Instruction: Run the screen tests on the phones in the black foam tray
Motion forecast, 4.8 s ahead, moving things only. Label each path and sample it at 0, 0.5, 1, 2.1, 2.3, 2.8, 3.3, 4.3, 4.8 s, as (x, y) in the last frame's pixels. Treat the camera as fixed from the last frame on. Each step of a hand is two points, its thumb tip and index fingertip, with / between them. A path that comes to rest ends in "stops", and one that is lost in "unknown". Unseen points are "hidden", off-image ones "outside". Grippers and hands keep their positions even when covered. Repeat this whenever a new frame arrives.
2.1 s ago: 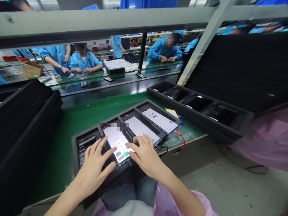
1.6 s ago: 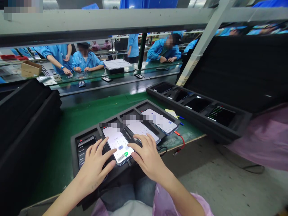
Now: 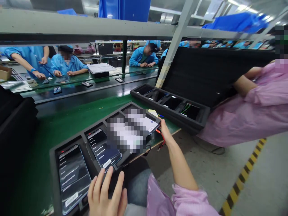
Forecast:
left hand: (118, 185)/(125, 173) (115, 163)/(114, 151) (114, 162)/(115, 151) (114, 158)/(113, 149) (113, 159)/(113, 148) (113, 162)/(114, 151) (117, 162)/(116, 153) (141, 150)/(140, 140) (143, 151)/(139, 140)

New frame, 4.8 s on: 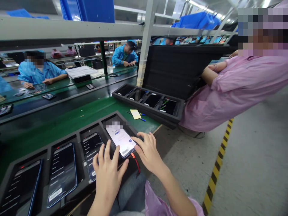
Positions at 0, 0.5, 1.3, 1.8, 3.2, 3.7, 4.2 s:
left hand: (122, 158)/(118, 147) (121, 157)/(119, 147) (120, 157)/(121, 147) (119, 156)/(119, 146) (119, 156)/(121, 150) (110, 166)/(112, 151) unknown
right hand: (135, 145)/(131, 139) (135, 145)/(130, 139) (134, 148)/(129, 141) (132, 147)/(128, 141) (136, 147)/(130, 140) (140, 148)/(134, 137) (118, 155)/(111, 148)

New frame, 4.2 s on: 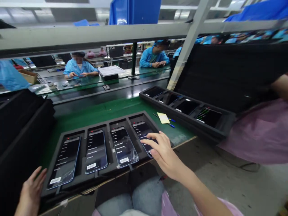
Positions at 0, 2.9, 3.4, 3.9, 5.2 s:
right hand: (151, 151)/(141, 143) (147, 129)/(142, 131) (120, 131)/(121, 135) (102, 137)/(102, 139) (148, 120)/(144, 125)

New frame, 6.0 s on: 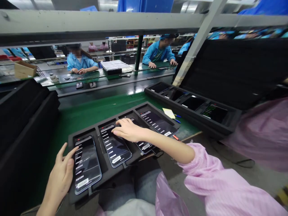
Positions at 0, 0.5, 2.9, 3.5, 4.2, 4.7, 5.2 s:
left hand: (71, 156)/(76, 149) (72, 156)/(77, 150) (70, 177)/(63, 161) (77, 180)/(66, 162) (79, 175)/(65, 159) (71, 163)/(76, 154) (70, 161)/(75, 152)
right hand: (114, 132)/(112, 133) (126, 122)/(123, 121) (120, 177)/(116, 163) (126, 145)/(120, 139) (136, 136)/(128, 130) (130, 135)/(125, 133) (116, 134)/(114, 134)

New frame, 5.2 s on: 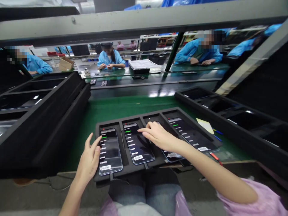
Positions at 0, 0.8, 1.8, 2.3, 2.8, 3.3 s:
right hand: (142, 133)/(137, 132) (163, 124)/(158, 130) (209, 126)/(194, 129) (212, 140)/(200, 149) (164, 159)/(159, 152) (143, 160)/(137, 150)

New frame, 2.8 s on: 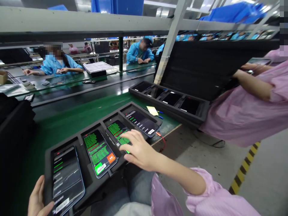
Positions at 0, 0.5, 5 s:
right hand: (121, 160)/(119, 153) (101, 173)/(97, 163) (155, 126)/(149, 131)

